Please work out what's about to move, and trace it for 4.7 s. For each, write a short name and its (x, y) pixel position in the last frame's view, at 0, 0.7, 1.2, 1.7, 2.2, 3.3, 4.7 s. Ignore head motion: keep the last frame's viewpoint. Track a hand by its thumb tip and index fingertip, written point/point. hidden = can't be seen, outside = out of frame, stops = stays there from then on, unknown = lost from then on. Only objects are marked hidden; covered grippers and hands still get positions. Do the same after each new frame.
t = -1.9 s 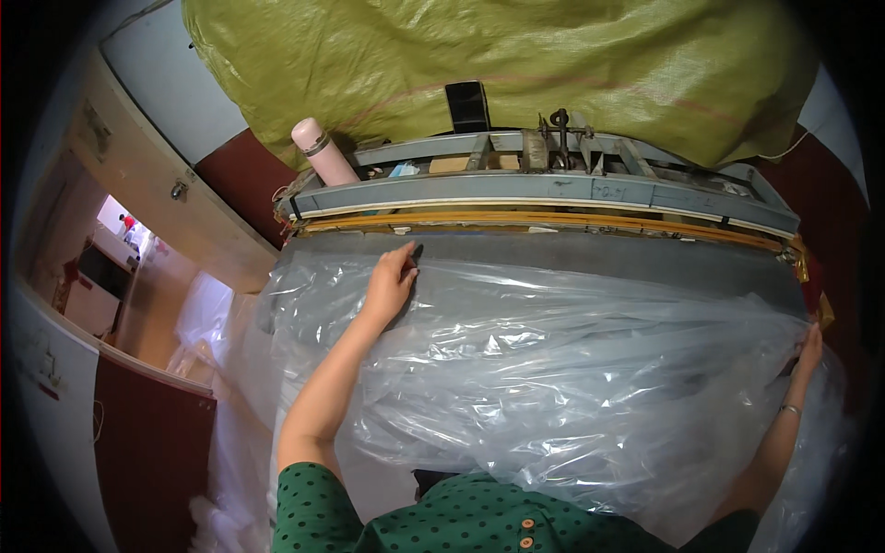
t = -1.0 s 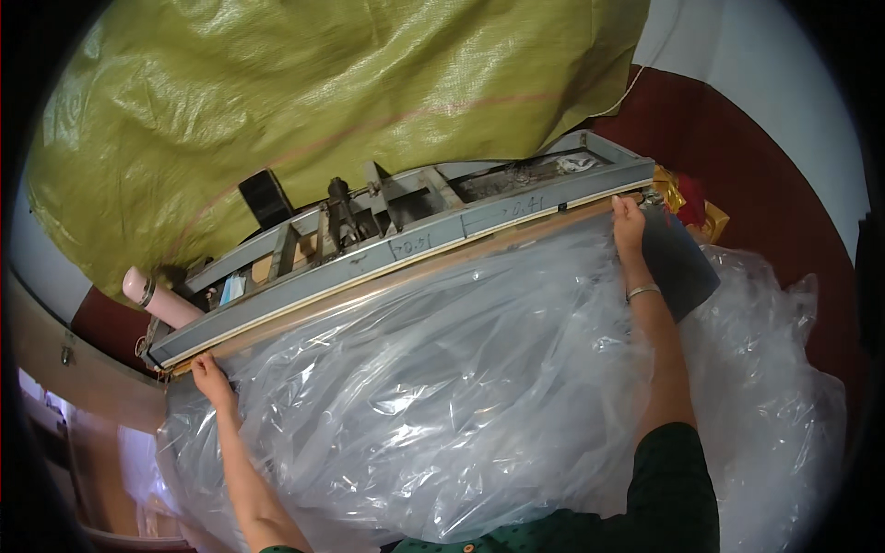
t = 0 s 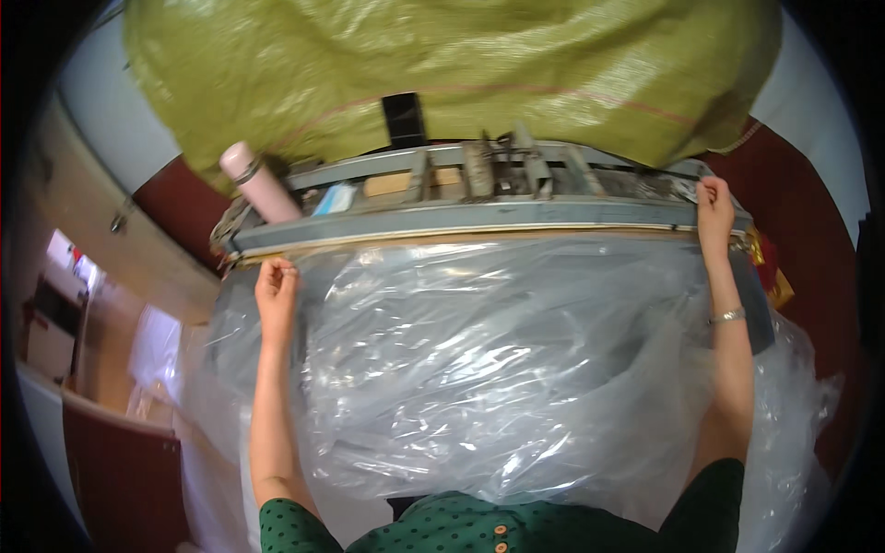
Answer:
clear plastic sheet: (491, 366) (492, 409) (496, 409) (498, 410) (497, 370) (484, 365) (437, 456)
left hand: (287, 271)/(285, 272) (323, 378)/(305, 348) (329, 342)/(308, 315) (296, 299)/(289, 297) (277, 268)/(277, 272) (288, 288)/(283, 281) (356, 417)/(330, 352)
right hand: (695, 189)/(698, 185) (659, 329)/(670, 332) (691, 351)/(699, 357) (695, 347)/(703, 354) (695, 268)/(695, 274) (671, 249)/(676, 254) (347, 338)/(346, 327)

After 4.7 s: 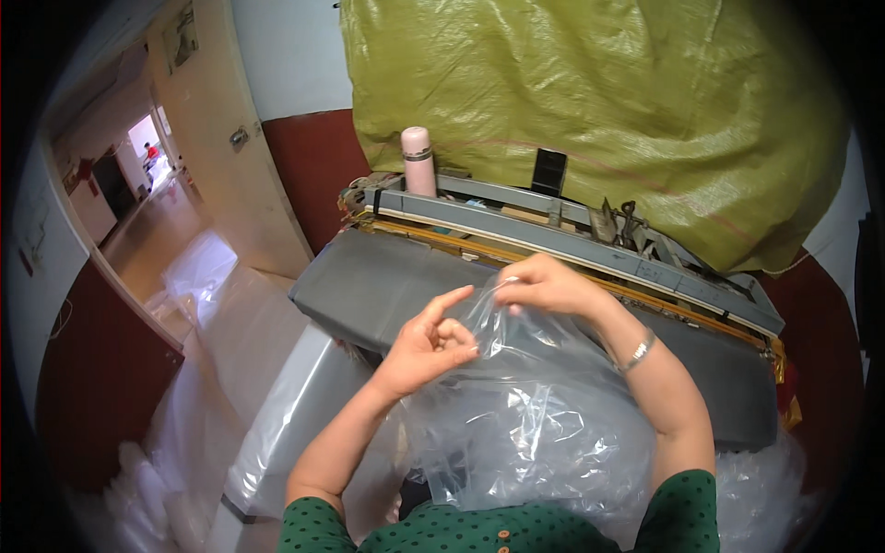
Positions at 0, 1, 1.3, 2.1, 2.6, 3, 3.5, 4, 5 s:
clear plastic sheet: (532, 415) (408, 480) (461, 479) (494, 454) (500, 435) (437, 491) (453, 499) (496, 468) (501, 488)
long clear plastic sheet: (249, 346) (249, 346) (249, 346) (283, 440) (283, 443) (311, 436) (305, 395) (315, 364) (403, 335)
left hand: (483, 361)/(480, 305) (172, 450)/(186, 457) (301, 447)/(306, 450) (238, 535)/(239, 535) (211, 498)/(212, 498) (299, 360)/(299, 362) (178, 220)/(183, 213) (466, 340)/(505, 314) (520, 165)/(497, 172)
right hand: (507, 296)/(500, 292) (512, 344)/(512, 339) (566, 428)/(568, 425) (598, 292)/(594, 302) (596, 290)/(593, 283) (396, 398)/(377, 347) (444, 416)/(445, 419) (519, 322)/(517, 328) (468, 399)/(469, 397)

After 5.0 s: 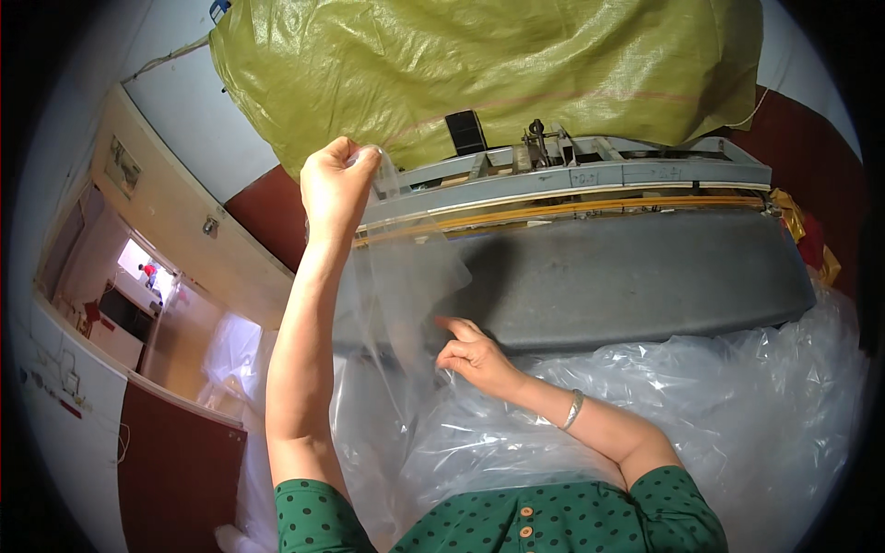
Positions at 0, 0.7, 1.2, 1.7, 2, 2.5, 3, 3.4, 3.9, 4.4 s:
clear plastic sheet: (505, 442) (497, 421) (492, 407) (490, 412) (491, 414) (500, 408) (498, 411) (499, 414) (673, 411) (666, 413)
long clear plastic sheet: (387, 332) (394, 329) (382, 328) (381, 335) (383, 336) (393, 348) (396, 352) (404, 356) (488, 413) (401, 305)
left hand: (371, 152)/(359, 168) (348, 172)/(342, 197) (328, 208)/(320, 231) (318, 222)/(318, 243) (319, 230)/(318, 251) (327, 257)/(326, 278) (331, 273)/(328, 294) (364, 288)/(363, 305) (417, 430)/(418, 430) (214, 257)/(211, 257)
right hand: (442, 366)/(444, 364) (470, 271)/(468, 270) (482, 252)/(473, 254) (475, 260)/(472, 260) (478, 253)/(479, 241) (482, 254)/(488, 230) (481, 261)/(487, 253) (508, 244)/(508, 250) (801, 265)/(801, 266) (817, 267)/(820, 269)

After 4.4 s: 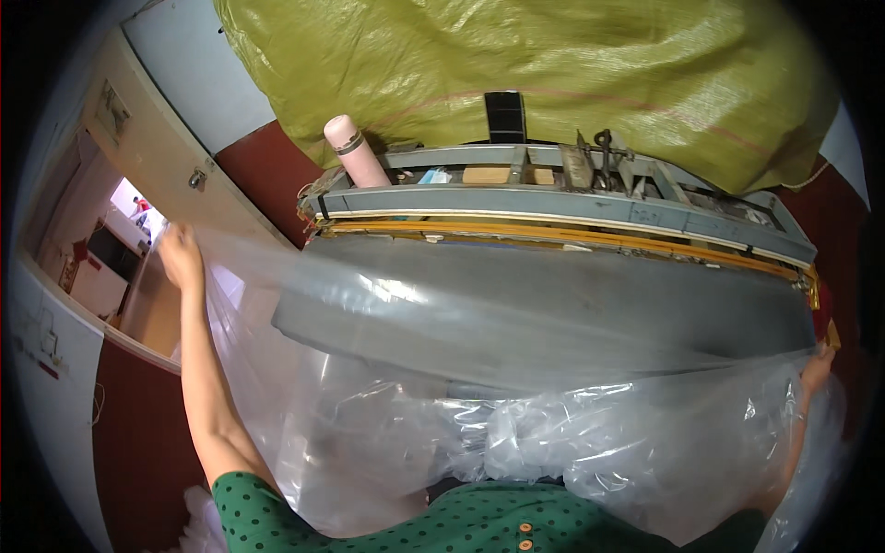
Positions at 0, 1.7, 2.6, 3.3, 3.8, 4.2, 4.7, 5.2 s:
clear plastic sheet: (650, 449) (685, 426) hidden hidden hidden hidden hidden hidden
long clear plastic sheet: (415, 366) (538, 417) (566, 407) (581, 402) (598, 414) (593, 379) (596, 356) (579, 364)
left hand: (192, 232)/(189, 231) (295, 380)/(307, 386) (392, 323)/(386, 307) (456, 281)/(447, 281) (452, 266)/(449, 264) (383, 237)/(386, 242) (389, 224)/(386, 231) (393, 233)/(392, 233)
right hand: (826, 351)/(828, 353) (815, 339)/(815, 348) (814, 342)/(817, 342) (820, 353)/(819, 350) (838, 356)/(834, 358) (797, 295)/(795, 300) (784, 275)/(787, 279) (797, 264)/(801, 261)

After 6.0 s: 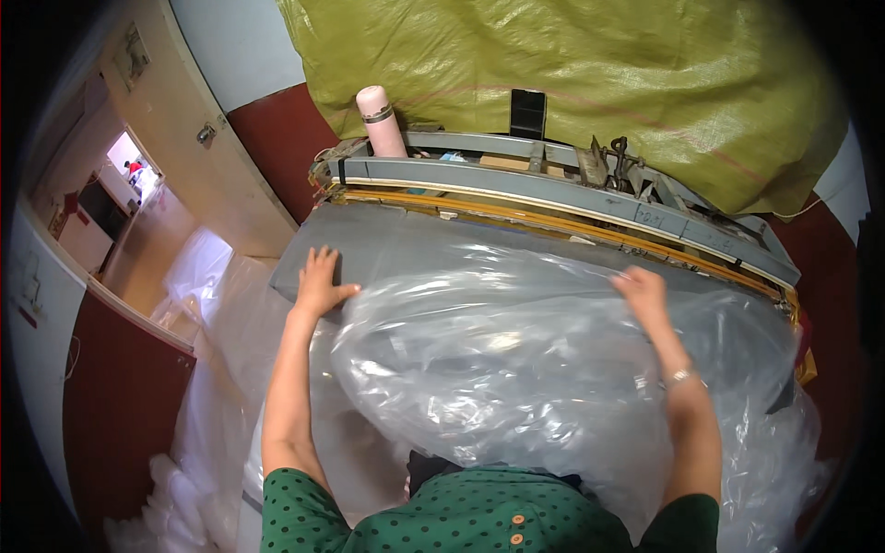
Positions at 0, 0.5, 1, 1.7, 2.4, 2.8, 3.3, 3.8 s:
long clear plastic sheet: (512, 359) (606, 379) (604, 382) (576, 372) (580, 372) (573, 383) (578, 381) (584, 383)
left hand: (358, 286)/(338, 250) (503, 441)/(491, 422) (380, 372)/(386, 366) (437, 312)/(446, 284) (437, 264)/(432, 286) (408, 349)/(409, 343) (427, 252)/(423, 248) (428, 252)/(424, 248)
right hand: (617, 280)/(626, 289) (781, 364)/(783, 370) (779, 351)/(780, 359) (777, 354)/(779, 364) (779, 356)/(780, 367) (779, 355)/(780, 366) (781, 356)/(780, 364) (797, 354)/(796, 357)

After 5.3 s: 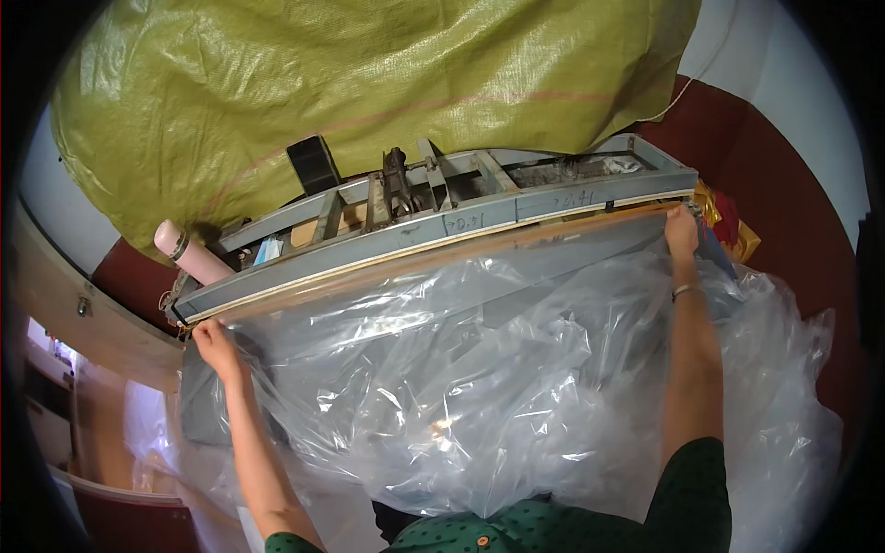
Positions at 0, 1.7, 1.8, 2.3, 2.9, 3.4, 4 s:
long clear plastic sheet: (463, 380) (428, 392) (396, 408) (398, 408) (499, 409) (505, 412) (488, 408)
left hand: (209, 321)/(214, 325) (232, 329)/(230, 331) (213, 354)/(209, 354) (209, 418)/(193, 408) (428, 517)/(420, 513) (342, 503)/(339, 489) (221, 372)/(207, 363)
right hand: (673, 209)/(676, 216) (640, 162)/(645, 156) (505, 171)/(508, 163) (449, 283)/(462, 285) (726, 272)/(731, 276) (717, 261)/(724, 259) (720, 259)/(728, 256)

